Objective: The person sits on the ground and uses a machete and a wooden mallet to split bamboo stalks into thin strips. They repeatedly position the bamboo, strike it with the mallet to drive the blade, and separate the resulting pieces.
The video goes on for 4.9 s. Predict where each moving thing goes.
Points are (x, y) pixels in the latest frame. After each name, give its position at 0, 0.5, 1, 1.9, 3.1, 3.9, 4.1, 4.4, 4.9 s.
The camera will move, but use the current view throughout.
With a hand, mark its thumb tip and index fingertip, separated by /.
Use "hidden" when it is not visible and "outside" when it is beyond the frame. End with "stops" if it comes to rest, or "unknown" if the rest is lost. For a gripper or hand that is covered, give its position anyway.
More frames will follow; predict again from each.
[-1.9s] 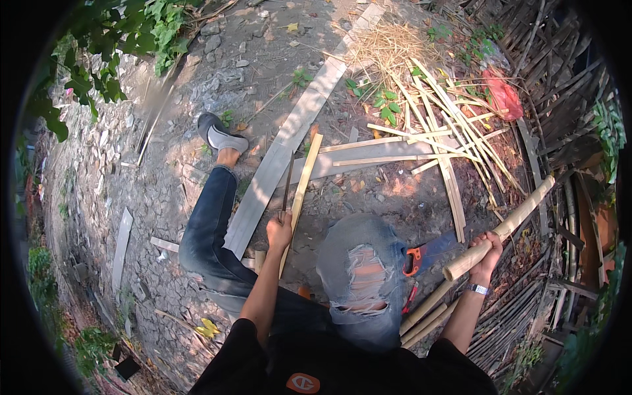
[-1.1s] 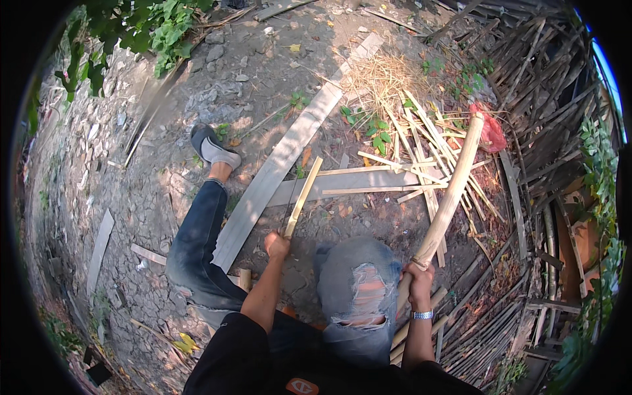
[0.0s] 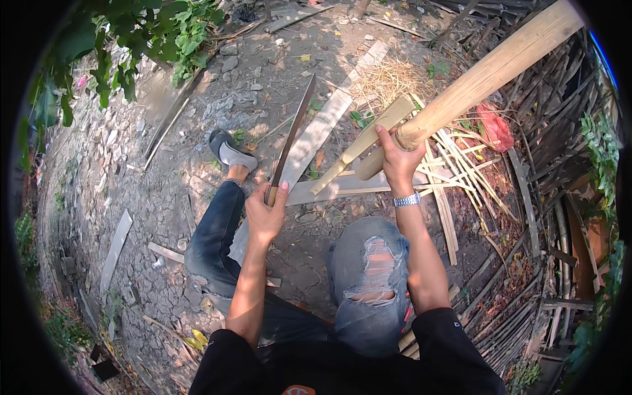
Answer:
machete: (292, 136) (340, 108) (358, 115) (347, 129) (343, 134) (311, 106) (319, 108) (336, 105) (316, 117)
long wooden club mallet: (459, 97) (412, 81) (419, 84) (405, 77) (397, 78) (441, 183) (588, 189) (512, 172) (576, 220)
flat bamboo slat: (361, 144) (343, 137) (348, 135) (344, 134) (344, 134) (321, 135) (327, 136) (339, 136) (325, 124)
left hand: (286, 183)/(279, 199) (315, 171)/(303, 178) (336, 176)/(323, 175) (335, 174)/(322, 173) (333, 170)/(321, 169) (295, 148)/(279, 153) (302, 148)/(286, 152) (311, 144)/(294, 145) (291, 146)/(276, 154)
right hand: (378, 127)/(392, 129) (350, 125)/(366, 126) (354, 128)/(371, 125) (350, 130)/(368, 123) (355, 135)/(371, 124) (480, 275)/(487, 256) (542, 253)/(554, 231) (481, 258)/(488, 246) (571, 211)/(577, 196)

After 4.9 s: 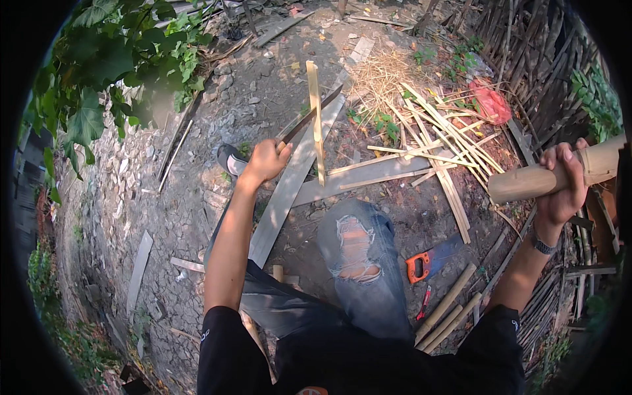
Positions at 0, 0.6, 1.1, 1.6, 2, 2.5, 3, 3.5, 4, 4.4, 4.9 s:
machete: (308, 118) (316, 131) (316, 150) (329, 170) (312, 165) (310, 174) (320, 186) (335, 188) (339, 203) (332, 212) (427, 243)
long wooden club mallet: (573, 171) (574, 188) (453, 165) (396, 224) (497, 190) (422, 170) (395, 194) (366, 184) stops
flat bamboo slat: (317, 122) (319, 123) (319, 126) (357, 151) (315, 117) (270, 157) (327, 123) (353, 125) (310, 134) (283, 158) (274, 128)
left hand: (289, 146)/(277, 155) (298, 158)/(287, 162) (301, 175)/(291, 178) (316, 183)/(306, 183) (308, 178)/(301, 183) (302, 195)/(297, 200) (321, 198)/(313, 203) (322, 196)/(310, 187) (294, 103)/(296, 103) (246, 127)/(251, 126) (190, 118)/(202, 113)
right hand: (561, 158)/(566, 144) (562, 181)/(567, 166) (443, 233)/(446, 222) (408, 260)/(408, 254) (433, 202)/(438, 200) (411, 238)/(414, 233) (395, 240)/(406, 227) (333, 202)/(338, 205) (335, 216)/(341, 216) (337, 233)/(344, 234) (420, 258)/(426, 261)

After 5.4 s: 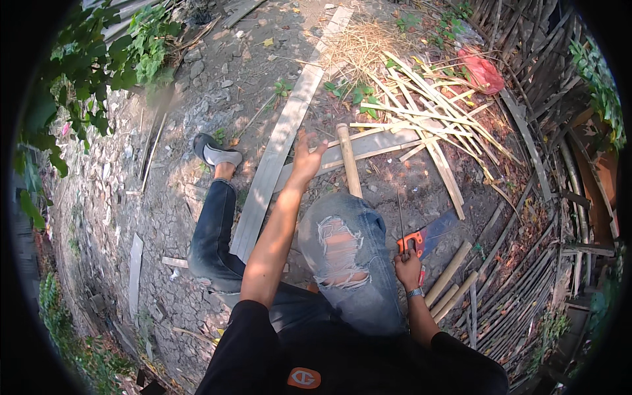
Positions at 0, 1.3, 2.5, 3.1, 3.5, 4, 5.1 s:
hollow bamboo stalk: hidden (232, 325) (232, 325) (240, 291) (214, 275) (108, 311) (191, 170)
left hand: (325, 141)/(314, 136) outside outside (258, 315)/(239, 316) (238, 318)/(229, 317) (110, 314)/(100, 306) (222, 160)/(199, 155)

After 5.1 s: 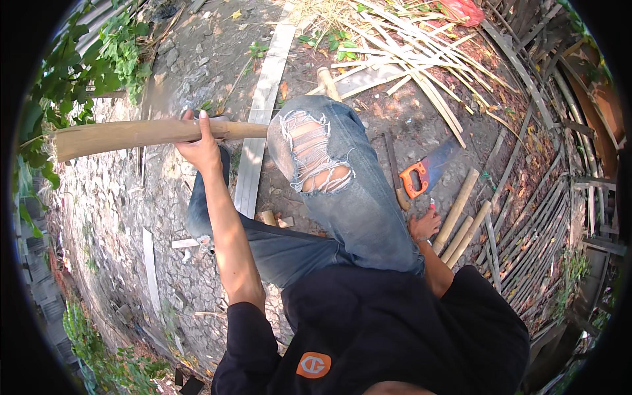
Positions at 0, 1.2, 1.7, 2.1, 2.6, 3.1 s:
machete: (394, 170) outside (213, 35) outside outside (168, 80)
hollow bamboo stalk: (173, 131) (195, 98) (202, 99) (212, 92) (167, 140) (198, 107)
left hand: (200, 114)/(179, 118) (205, 63)/(189, 54) (211, 88)/(209, 65) (223, 74)/(204, 48) (118, 128)/(128, 121) (202, 75)/(199, 74)
right hand: (413, 215)/(431, 209) (463, 80)/(445, 40) (245, 165)/(248, 107) (193, 34)/outside (436, 6)/(463, 13) (251, 147)/(248, 84)

